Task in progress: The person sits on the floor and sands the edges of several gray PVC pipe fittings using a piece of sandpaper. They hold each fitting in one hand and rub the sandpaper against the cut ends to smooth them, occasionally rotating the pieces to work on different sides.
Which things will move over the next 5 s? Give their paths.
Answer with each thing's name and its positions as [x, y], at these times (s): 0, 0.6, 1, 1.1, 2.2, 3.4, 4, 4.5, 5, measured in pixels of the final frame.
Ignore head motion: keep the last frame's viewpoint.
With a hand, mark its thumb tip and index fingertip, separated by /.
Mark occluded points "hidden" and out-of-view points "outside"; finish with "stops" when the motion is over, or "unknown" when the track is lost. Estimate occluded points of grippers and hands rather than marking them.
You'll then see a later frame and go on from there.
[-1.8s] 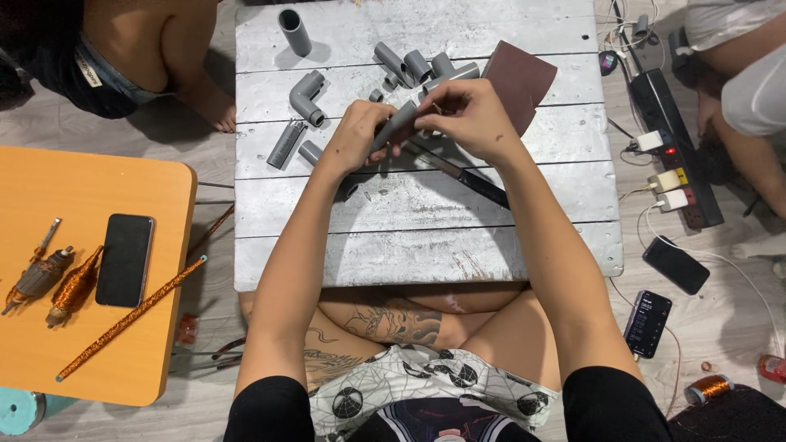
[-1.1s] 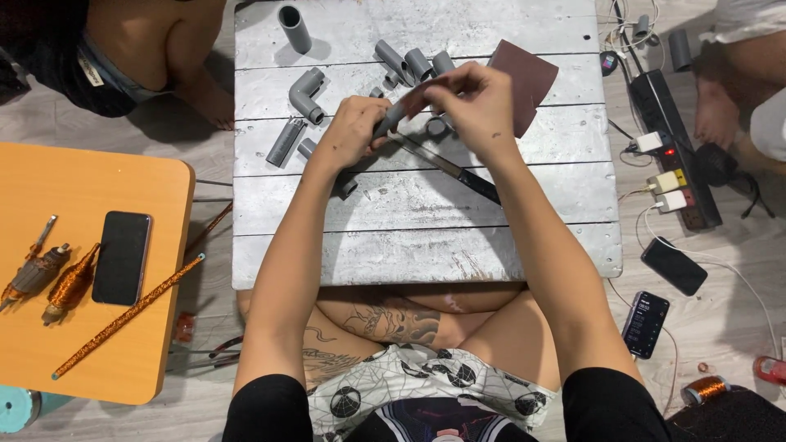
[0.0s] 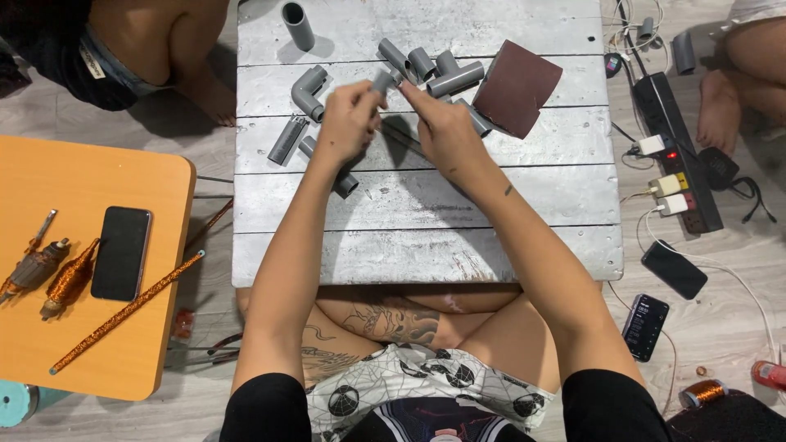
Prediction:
short gray PVC pipe: [378, 92] [386, 94] [404, 111] [391, 90] [381, 89] [398, 94] [405, 108] [397, 122] [401, 104]
small folded maroon sandpaper piece: [400, 82] [405, 79] [407, 83] [413, 82] [427, 76] [420, 68] [429, 70] [421, 86] [414, 72]
left hand: [378, 94]/[385, 111] [385, 100]/[393, 116] [403, 108]/[408, 123] [394, 98]/[402, 112] [396, 92]/[397, 78] [404, 100]/[407, 102] [408, 106]/[417, 114] [409, 103]/[416, 108] [405, 106]/[415, 106]
right hand: [424, 117]/[403, 81] [419, 113]/[403, 71] [423, 112]/[404, 68] [422, 104]/[408, 64] [435, 93]/[437, 46] [439, 93]/[419, 63] [447, 92]/[428, 73] [433, 100]/[408, 92] [439, 93]/[420, 66]

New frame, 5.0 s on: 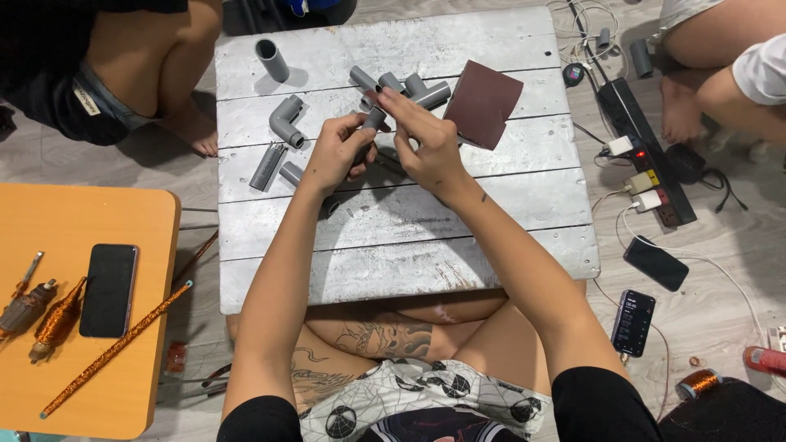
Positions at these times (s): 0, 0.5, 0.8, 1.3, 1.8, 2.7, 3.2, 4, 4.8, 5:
small folded maroon sandpaper piece: [375, 99] [370, 104] [383, 86] [372, 98] [386, 97] [375, 103] [379, 108] stops
left hand: [372, 130]/[381, 129] [364, 122]/[376, 122] [376, 130]/[391, 124] [367, 130]/[373, 138] [377, 133]/[378, 125] [378, 130]/[369, 117] [385, 138]/[378, 121] [373, 133]/[367, 118] [383, 140]/[377, 127] [383, 142]/[378, 128]
right hand: [401, 117]/[378, 93] [399, 120]/[371, 97] [408, 113]/[389, 78] [398, 132]/[375, 96] [410, 119]/[387, 87] [398, 131]/[373, 94] [400, 136]/[379, 99] stops

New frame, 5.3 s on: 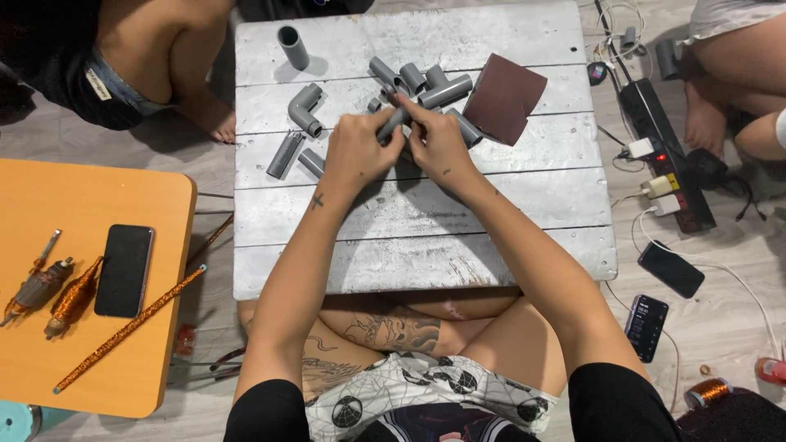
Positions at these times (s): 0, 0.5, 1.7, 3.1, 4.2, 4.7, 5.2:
short gray PVC pipe: [392, 123] [391, 119] [377, 97] [395, 105] [388, 109] [385, 113] [388, 119]
small folded maroon sandpaper piece: [395, 99] [397, 98] [400, 88] [459, 70] [400, 87] [397, 89] [405, 94]
left hand: [399, 129]/[393, 117] [399, 126]/[392, 115] [385, 106]/[376, 89] [405, 107]/[404, 92] [400, 110]/[389, 100] [402, 111]/[391, 104] [406, 116]/[390, 110]
right hand: [420, 126]/[401, 92] [418, 124]/[401, 90] [418, 119]/[400, 78] [467, 76]/[469, 53] [406, 119]/[401, 81] [411, 116]/[401, 83] [415, 110]/[400, 89]

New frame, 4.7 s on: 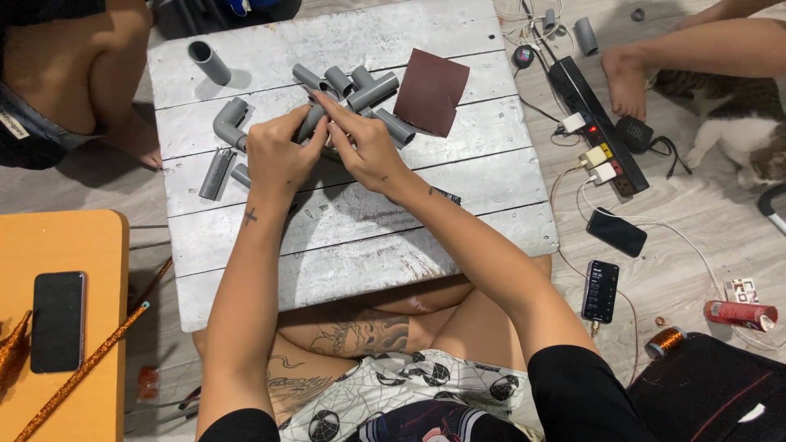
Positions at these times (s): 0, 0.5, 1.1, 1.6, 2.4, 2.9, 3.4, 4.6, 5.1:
small folded maroon sandpaper piece: [314, 97] [324, 102] [315, 99] [315, 95] [313, 99] [318, 102] [363, 84] [355, 88] [321, 94]
left hand: [325, 118]/[312, 112] [330, 123]/[314, 119] [328, 127]/[315, 116] [322, 120]/[311, 109] [320, 124]/[310, 113] [331, 132]/[327, 122] [335, 125]/[321, 100] [327, 122]/[320, 96] [323, 122]/[314, 98]
right hand: [335, 123]/[317, 90] [336, 116]/[317, 97] [334, 122]/[313, 91] [347, 133]/[314, 89] [344, 133]/[311, 92] [343, 133]/[315, 93] [371, 95]/[352, 71] [368, 101]/[343, 73] [350, 132]/[320, 85]

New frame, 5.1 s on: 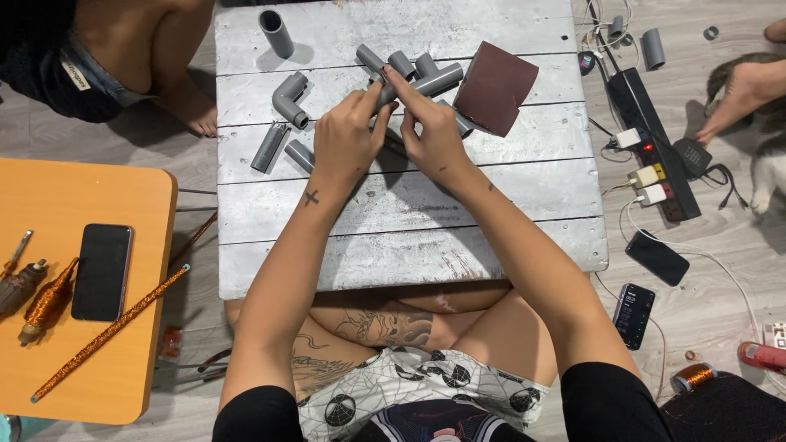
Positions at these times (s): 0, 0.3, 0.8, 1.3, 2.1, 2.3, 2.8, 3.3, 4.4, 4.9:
short gray PVC pipe: [382, 99] [379, 102] [376, 100] [375, 101] [371, 102] [380, 107] [387, 108] [393, 115] [373, 99] [377, 103]
small folded maroon sandpaper piece: [388, 77] [386, 78] [412, 68] [389, 81] [427, 66] [405, 75] [402, 91] [395, 84] stops
left hand: [384, 106]/[379, 81] [384, 106]/[381, 88] [389, 107]/[381, 83] [384, 101]/[382, 84] [385, 99]/[378, 88] [392, 111]/[387, 92] [394, 112]/[389, 96] [398, 118]/[394, 100] [381, 97]/[376, 80] [386, 106]/[383, 87]
right hand: [409, 120]/[390, 68] [407, 120]/[386, 69] [428, 102]/[415, 47] [409, 120]/[390, 70] [436, 98]/[431, 45] [417, 109]/[405, 60] [410, 118]/[397, 68] [412, 120]/[394, 70] [404, 114]/[389, 66] [415, 108]/[393, 72]

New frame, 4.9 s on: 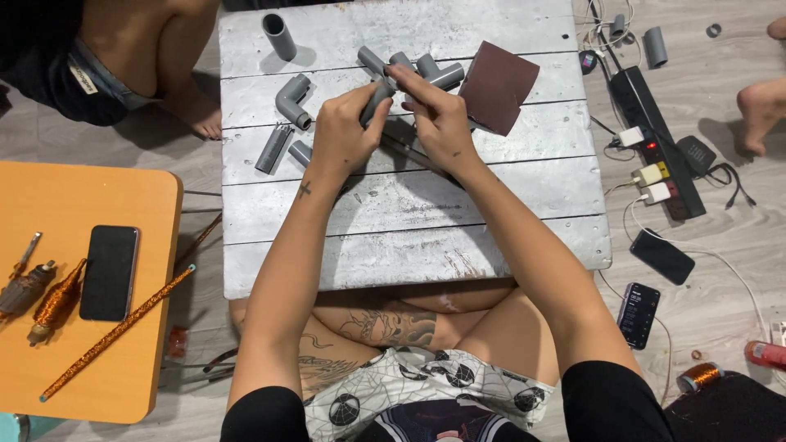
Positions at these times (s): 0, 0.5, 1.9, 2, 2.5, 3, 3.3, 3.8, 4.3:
short gray PVC pipe: [376, 101] [377, 106] [384, 116] [387, 117] [379, 115] [378, 106] [392, 109] stops
small folded maroon sandpaper piece: [394, 81] [392, 83] [429, 186] [423, 177] [441, 176] [438, 74] [412, 85] [393, 78] [389, 81]
left hand: [384, 104]/[381, 85] [385, 110]/[383, 94] [383, 126]/[390, 108] [385, 126]/[393, 108] [379, 127]/[385, 106] [380, 116]/[382, 101] [391, 118]/[389, 109] [382, 104]/[387, 107] [392, 111]/[385, 96]
right hand: [413, 105]/[391, 69] [404, 110]/[391, 78] [432, 165]/[431, 156] [429, 153]/[430, 148] [437, 164]/[434, 155] [442, 84]/[451, 66] [416, 107]/[396, 66] [409, 109]/[394, 67] [406, 114]/[391, 70]

